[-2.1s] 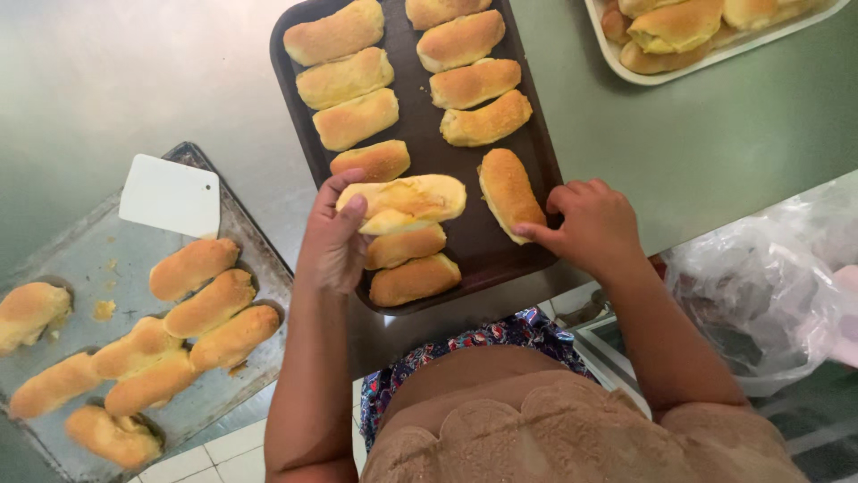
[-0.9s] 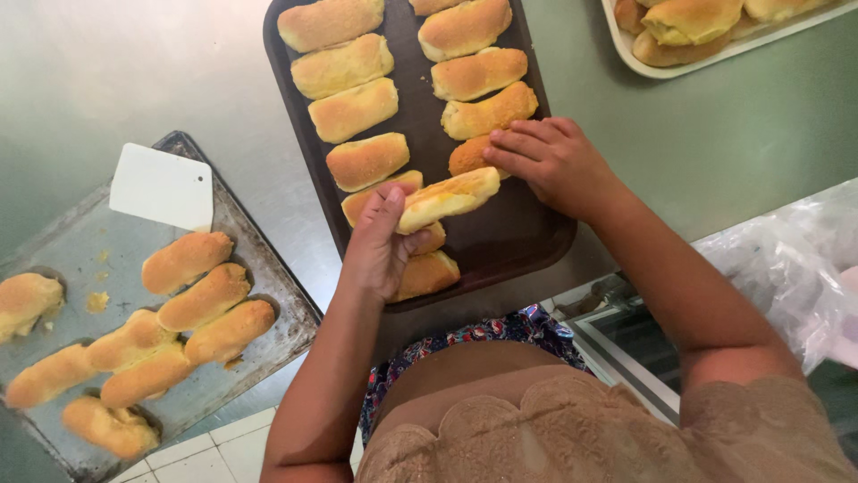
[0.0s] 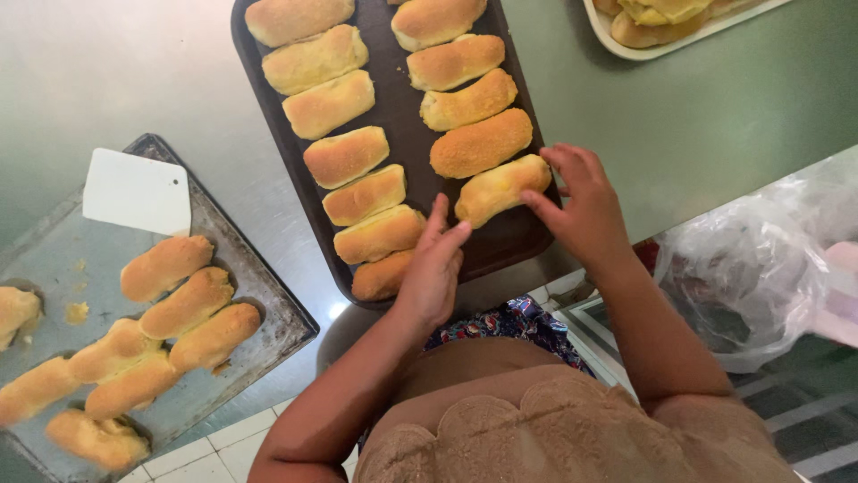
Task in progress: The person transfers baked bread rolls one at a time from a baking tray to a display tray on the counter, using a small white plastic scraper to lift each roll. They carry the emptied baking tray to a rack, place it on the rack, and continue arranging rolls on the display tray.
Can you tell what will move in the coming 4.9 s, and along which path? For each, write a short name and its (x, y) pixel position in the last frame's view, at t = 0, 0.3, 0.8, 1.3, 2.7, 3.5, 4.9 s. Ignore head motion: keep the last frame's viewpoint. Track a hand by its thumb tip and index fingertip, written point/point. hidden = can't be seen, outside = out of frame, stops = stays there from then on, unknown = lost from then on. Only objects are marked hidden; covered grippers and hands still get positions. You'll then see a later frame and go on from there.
pale bread roll: (503, 189) (494, 190) (461, 209) stops
golden bread roll: (166, 267) (166, 267) (166, 267) (187, 250) (495, 237) (451, 259) (451, 259)
golden bread roll: (186, 302) (186, 302) (186, 302) (186, 302) (186, 302) (182, 307) (204, 263)
golden bread roll: (214, 337) (214, 337) (214, 337) (214, 337) (214, 337) (214, 337) (217, 307)
left hand: (463, 227)/(444, 201) (462, 228)/(449, 201) (337, 237)/(327, 192) (196, 269)/(160, 233) (446, 253)/(440, 229) (176, 328)/(133, 285) (218, 299)/(197, 256)
right hand: (529, 199)/(544, 158) (524, 206)/(537, 167) (425, 206)/(422, 165) (241, 237)/(253, 211) (531, 236)/(546, 209) (257, 304)/(219, 271) (248, 273)/(216, 232)

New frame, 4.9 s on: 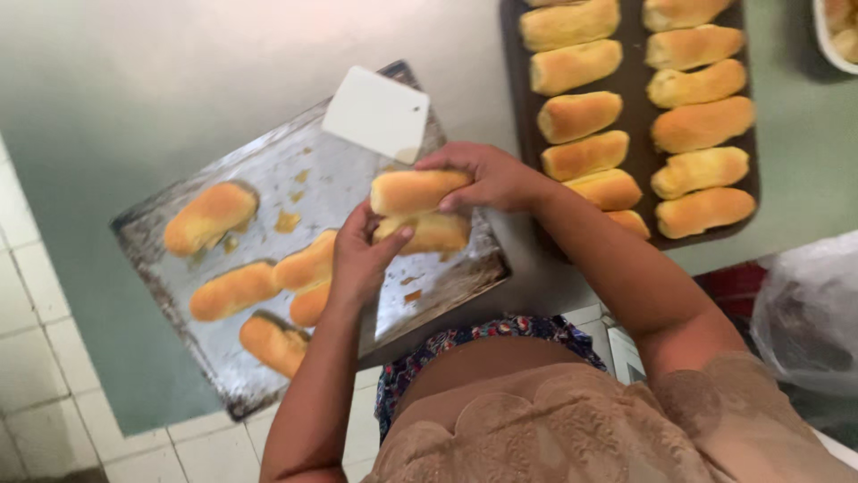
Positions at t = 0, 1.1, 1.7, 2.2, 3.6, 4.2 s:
golden bread roll: (418, 190) (625, 6) (626, 3) (629, 25) stops
golden bread roll: (424, 233) (549, 125) (586, 90) (622, 89) (647, 91) (640, 105)
golden bread roll: (233, 291) (233, 291) (233, 291) (233, 291) (233, 291) (213, 299)
left hand: (412, 229)/(388, 189) (493, 113)/(494, 104) (567, 57)/(551, 46) (628, 45)/(613, 28) (316, 263)/(296, 229) (312, 289)/(297, 245)
right hand: (447, 209)/(422, 166) (611, 23)/outside (610, 29)/outside (632, 88)/(635, 42) (578, 118)/(608, 68) (311, 289)/(309, 248)

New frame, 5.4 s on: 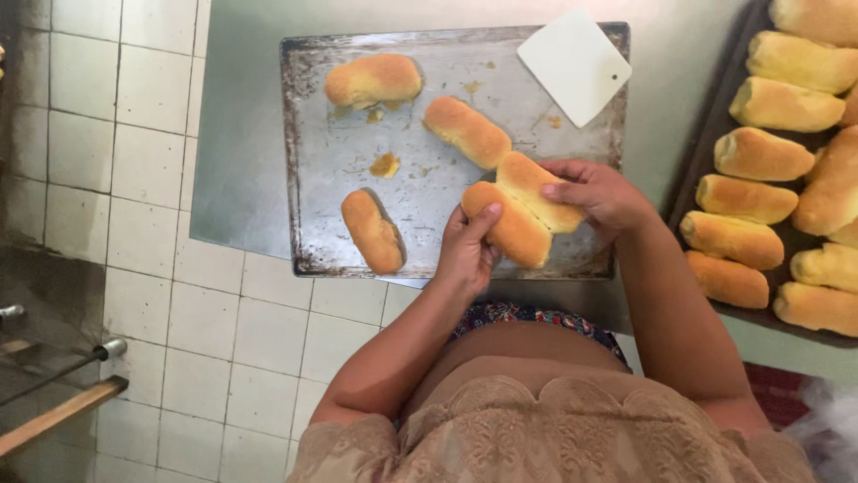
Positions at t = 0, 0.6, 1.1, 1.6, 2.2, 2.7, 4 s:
golden bread roll: (507, 224) (456, 213) (449, 215) (674, 253) (783, 274) (779, 269) (799, 289)
golden bread roll: (540, 190) (559, 162) (570, 167) stops
golden bread roll: (468, 131) (485, 128) stops
golden bread roll: (371, 231) (371, 231) (388, 242) (458, 218) stops
left hand: (492, 206)/(490, 193) (402, 199)/(375, 164) (405, 224)/(368, 202) (628, 236)/(633, 170) (710, 300)/(742, 250) (712, 302)/(746, 249) (484, 170)/(494, 113)
right hand: (540, 184)/(522, 168) (560, 166)/(570, 133) (457, 238)/(471, 189) (671, 285)/(688, 241) (751, 289)/(796, 271) (737, 289)/(783, 271) (657, 225)/(689, 201)

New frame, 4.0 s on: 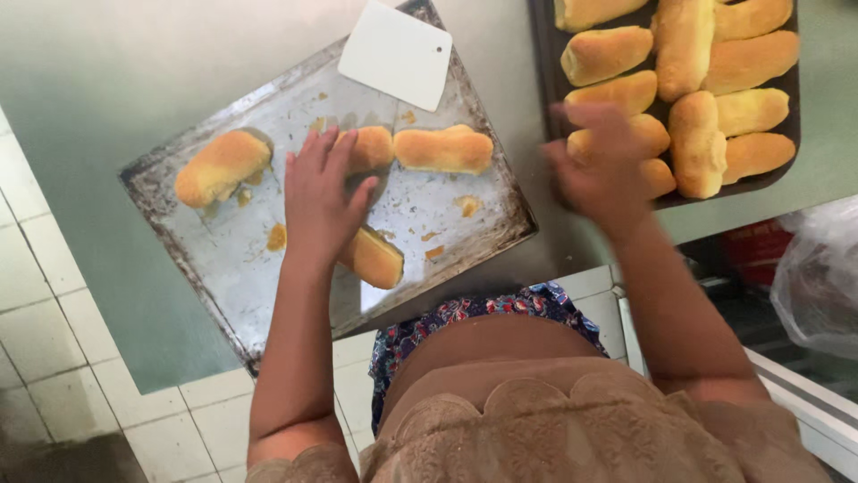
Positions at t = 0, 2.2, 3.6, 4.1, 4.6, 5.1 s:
golden bread roll: (355, 150) (621, 83) (748, 28) stops
golden bread roll: (370, 255) (370, 255) outside outside outside outside
plump bread roll: (221, 166) (221, 166) (756, 64) (721, 53) (714, 58) outside
left hand: (375, 184)/(351, 131) (592, 83)/(544, 44) (739, 109)/(704, 40) (731, 78)/(686, 41) (726, 76)/(676, 57) (721, 63)/(671, 43)

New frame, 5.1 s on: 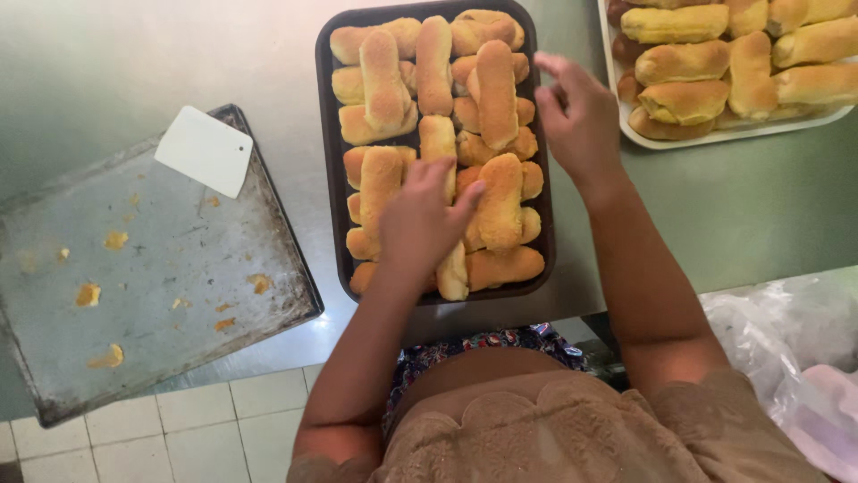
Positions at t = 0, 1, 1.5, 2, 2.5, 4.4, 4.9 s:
metal baking tray: (147, 268) (147, 268) (147, 268) (147, 268) (145, 275) outside outside
white plastic scraper: (204, 152) (204, 152) (204, 152) (204, 152) (208, 156) outside outside
dark brown display tray: (434, 150) (452, 128) (478, 28) (448, 20) hidden hidden hidden
left hand: (479, 188)/(448, 166) (353, 185)/(340, 168) (386, 78)/(367, 69) (378, 165)/(366, 132) (84, 377)/(28, 403) outside outside
right hand: (532, 100)/(541, 56) (570, 227)/(566, 230) (580, 143)/(584, 130) (482, 159)/(475, 143) (195, 155)/(199, 74) outside outside

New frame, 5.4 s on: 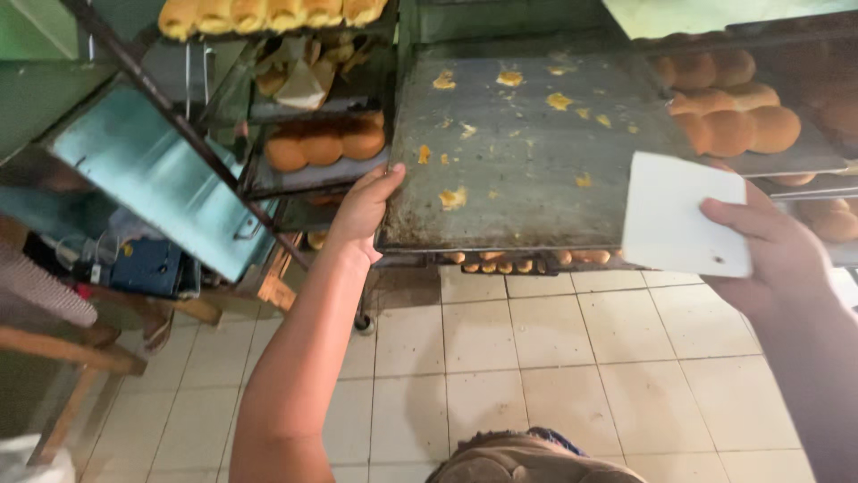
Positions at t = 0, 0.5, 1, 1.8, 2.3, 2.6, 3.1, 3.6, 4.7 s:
metal baking tray: (520, 141) (508, 110) (519, 86) (496, 94) (457, 108) (446, 107) (455, 102) (471, 79) (471, 79)
white plastic scraper: (686, 215) (637, 145) (658, 134) (651, 116) (613, 122) (647, 125) (603, 204) (548, 247) (354, 446)
left hand: (401, 164)/(421, 161) (417, 112)/(400, 99) (540, 149)/(531, 107) (555, 152)/(537, 109) (514, 138)/(514, 119) (524, 142)/(516, 114) (534, 140)/(530, 115) (519, 228)/(486, 197) outside
right hand: (718, 208)/(696, 168) (667, 136)/(658, 117) (680, 123)/(658, 114) (679, 104)/(683, 70) (645, 96)/(642, 72) (681, 102)/(660, 95) (628, 189)/(625, 174) (564, 230)/(562, 216) (373, 438)/(362, 423)

